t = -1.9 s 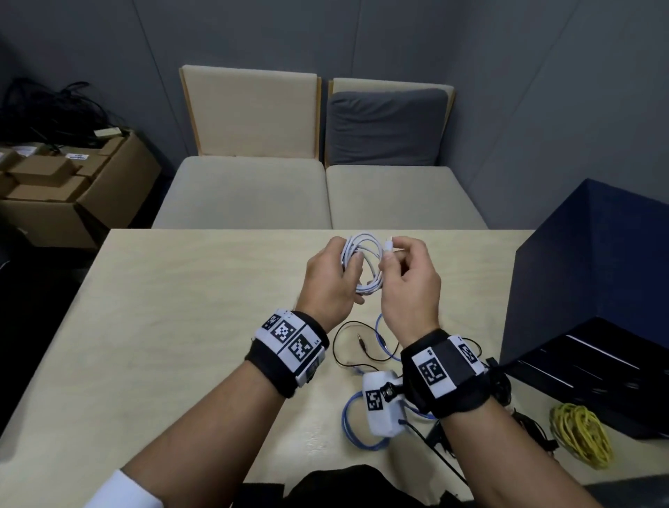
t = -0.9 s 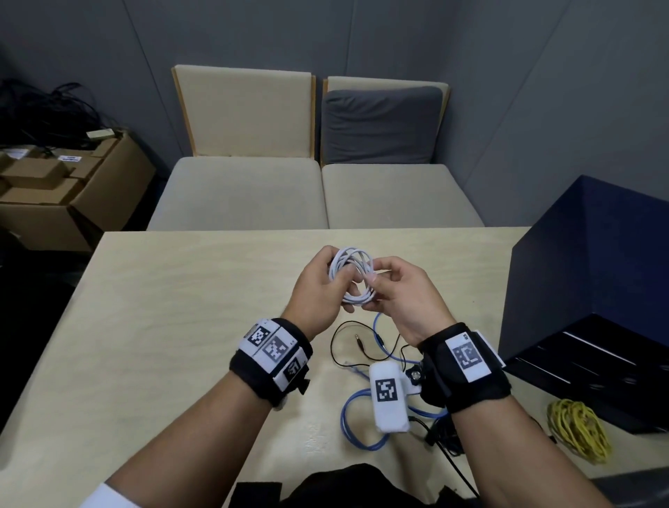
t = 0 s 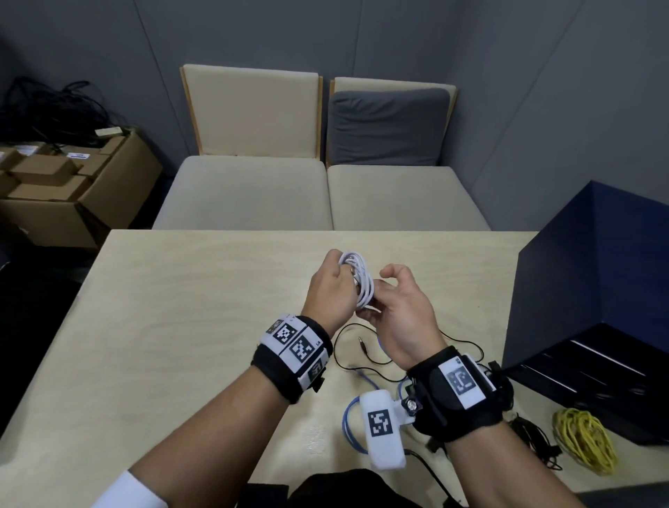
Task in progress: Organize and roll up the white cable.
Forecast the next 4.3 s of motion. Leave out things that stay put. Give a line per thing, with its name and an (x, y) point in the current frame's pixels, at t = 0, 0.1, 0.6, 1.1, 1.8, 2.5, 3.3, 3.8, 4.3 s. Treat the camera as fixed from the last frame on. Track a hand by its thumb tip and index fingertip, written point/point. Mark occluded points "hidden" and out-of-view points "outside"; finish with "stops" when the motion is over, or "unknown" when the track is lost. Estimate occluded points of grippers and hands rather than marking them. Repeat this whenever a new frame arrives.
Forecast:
white cable with charger plug: (359, 280) (355, 276) (356, 281) (363, 286) (347, 284) (370, 297) (361, 285) (356, 285) (349, 289)
left hand: (345, 264)/(354, 271) (338, 261)/(346, 266) (346, 274)/(353, 272) (352, 275)/(360, 265) (333, 269)/(332, 258) (367, 252)/(378, 282) (346, 260)/(357, 258) (336, 249)/(347, 253) (333, 259)/(341, 258)
right hand: (366, 283)/(376, 274) (365, 274)/(376, 270) (364, 287)/(363, 279) (379, 256)/(389, 260) (388, 274)/(394, 276) (378, 258)/(381, 263) (383, 267)/(375, 277) (372, 273)/(366, 288) (358, 293)/(365, 287)

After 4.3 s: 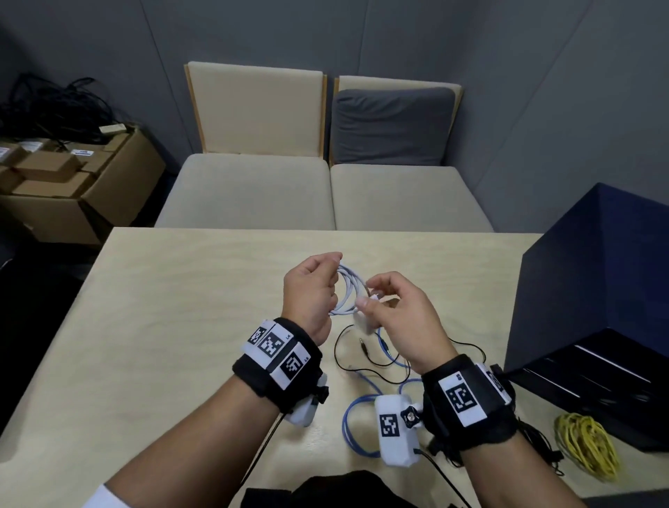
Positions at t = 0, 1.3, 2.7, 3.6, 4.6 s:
white cable with charger plug: (350, 291) (351, 305) (357, 289) (353, 294) (375, 280)
left hand: (335, 260)/(342, 259) (338, 256)/(349, 255) (356, 281)/(360, 265) (356, 275)/(355, 258) (372, 276)/(374, 259)
right hand: (359, 295)/(367, 289) (359, 300)/(344, 290) (372, 292)/(382, 293) (354, 290)/(353, 296) (403, 257)/(398, 266)

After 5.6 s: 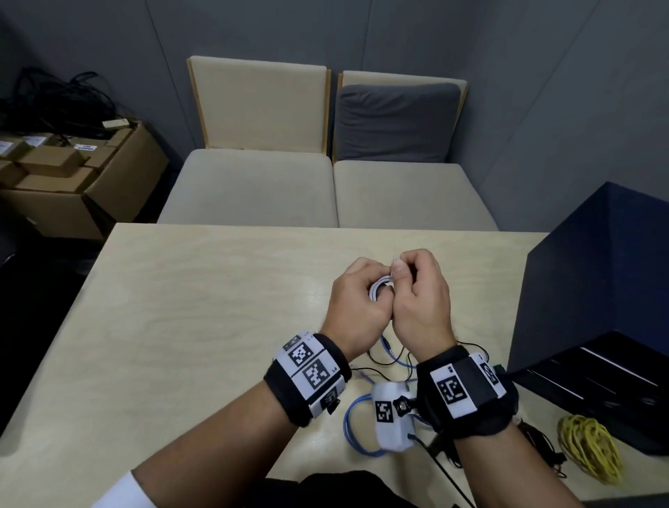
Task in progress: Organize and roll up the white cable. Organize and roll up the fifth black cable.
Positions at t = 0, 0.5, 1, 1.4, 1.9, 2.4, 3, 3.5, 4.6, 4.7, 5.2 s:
white cable with charger plug: (380, 287) (366, 297) (364, 311) (338, 288) (308, 365) (285, 424) (277, 418) stops
thin black cable: (385, 362) (385, 362) (385, 362) (385, 362) (385, 362) (385, 362) (385, 362) (385, 362) (527, 343) (529, 339) (498, 340)
blue network cable: (363, 415) (363, 415) (363, 415) (363, 415) (363, 415) (363, 415) (363, 415) (363, 415) (529, 282) (536, 274) (508, 246)
left hand: (387, 284)/(404, 278) (360, 287)/(368, 273) (376, 303)/(372, 293) (334, 271)/(339, 270) (296, 372)/(287, 369) (270, 430)/(258, 444) (256, 386)/(249, 393) (397, 376)/(395, 367) (425, 276)/(435, 267) (437, 276)/(444, 257) (360, 245)/(378, 240)
right hand: (399, 260)/(395, 268) (393, 273)/(391, 282) (378, 277)/(379, 286) (339, 344)/(335, 320) (327, 387)/(330, 378) (303, 424)/(308, 419) (357, 374)/(359, 378) (430, 409)/(435, 398) (563, 221)/(556, 230) (557, 216)/(552, 228) (564, 171)/(559, 182)

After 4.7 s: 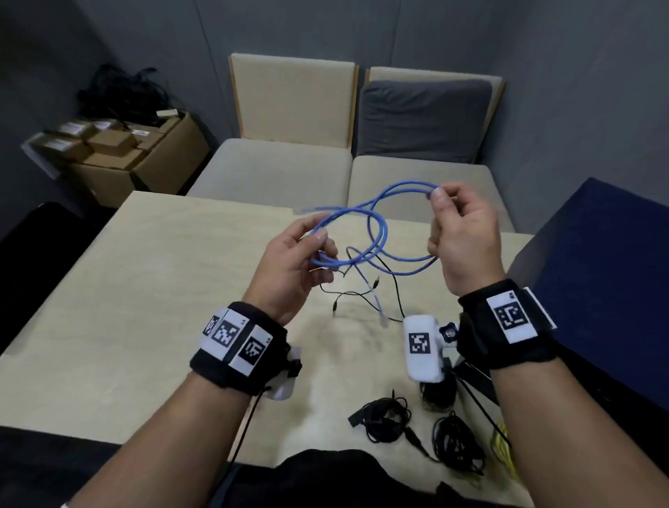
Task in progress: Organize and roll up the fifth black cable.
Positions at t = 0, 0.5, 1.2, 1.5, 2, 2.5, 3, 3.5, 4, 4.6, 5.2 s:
thin black cable: (364, 289) (334, 278) (294, 265) (299, 267) (300, 270) (249, 257) (277, 267) (339, 207) (300, 238) (277, 228) (304, 234)
blue network cable: (374, 228) (311, 188) (228, 189) (230, 182) (322, 172) (334, 220) (168, 264) stops
left hand: (322, 235)/(332, 219) (252, 199)/(263, 194) (225, 221)/(229, 218) (244, 237)/(256, 216) (276, 215)/(276, 225) (250, 184)/(258, 207) (280, 187)/(274, 214) (258, 198)/(258, 213) (266, 194)/(269, 221) (237, 177)/(246, 159) (264, 232)/(285, 217)
right hand: (442, 186)/(434, 197) (418, 135)/(407, 143) (370, 150)/(358, 160) (386, 157)/(369, 165) (479, 148)/(471, 160) (416, 219)/(407, 220) (275, 202)/(277, 191) (362, 169)/(378, 151) (310, 197)/(310, 216) (284, 244)/(277, 253) (312, 185)/(310, 201)

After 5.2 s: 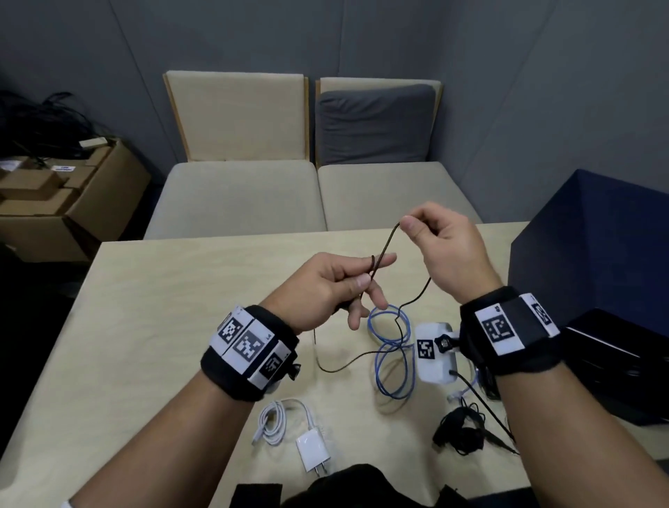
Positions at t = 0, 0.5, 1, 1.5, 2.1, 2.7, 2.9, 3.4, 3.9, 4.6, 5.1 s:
thin black cable: (378, 267) (335, 252) (361, 264) (335, 251) (362, 263) (339, 249) (327, 255) (356, 272) (347, 252) (326, 261) (361, 271)
left hand: (368, 276)/(394, 258) (333, 230)/(336, 200) (347, 269)/(368, 258) (339, 233)/(346, 208) (355, 267)/(376, 262) (343, 234)/(360, 213) (327, 234)/(329, 210) (354, 267)/(372, 278) (339, 237)/(363, 232) (324, 248)/(343, 241) (359, 264)/(374, 276)
right hand: (401, 218)/(403, 235) (357, 284)/(356, 298) (386, 235)/(391, 247) (350, 278)/(350, 292) (374, 252)/(381, 265) (352, 272)/(349, 284) (339, 294)/(340, 306) (363, 260)/(378, 269) (369, 262)/(364, 269) (331, 306)/(337, 310) (369, 249)/(376, 240)

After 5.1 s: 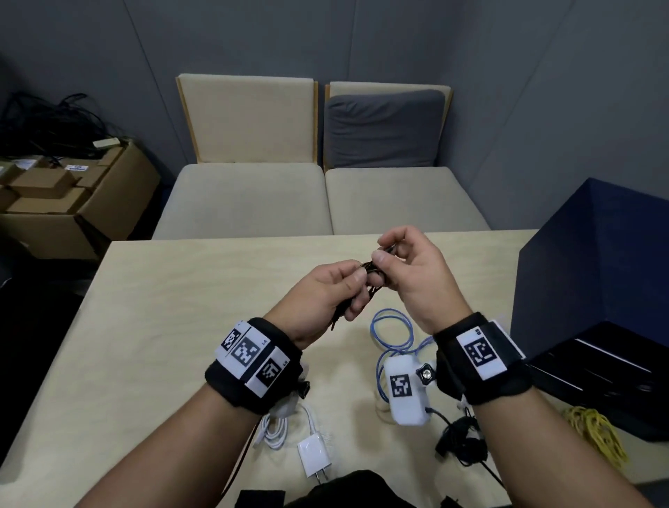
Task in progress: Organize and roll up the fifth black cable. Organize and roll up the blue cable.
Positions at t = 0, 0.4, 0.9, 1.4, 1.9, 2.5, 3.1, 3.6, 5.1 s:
thin black cable: (366, 278) (361, 284) (366, 279) (369, 297) (361, 287) (363, 287) (372, 273) (352, 268) (327, 363)
left hand: (365, 270)/(379, 283) (354, 263)/(355, 262) (360, 269)/(367, 255) (361, 280)/(374, 271) (357, 267)/(370, 262) (358, 267)/(372, 266) (355, 271)/(368, 255) (352, 261)/(358, 243) (311, 341)/(314, 338)
right hand: (375, 256)/(381, 247) (385, 258)/(391, 259) (410, 247)/(426, 239) (376, 285)/(376, 277) (372, 270)/(377, 267) (359, 282)/(362, 279) (421, 250)/(429, 252) (385, 271)/(380, 273) (348, 332)/(345, 334)

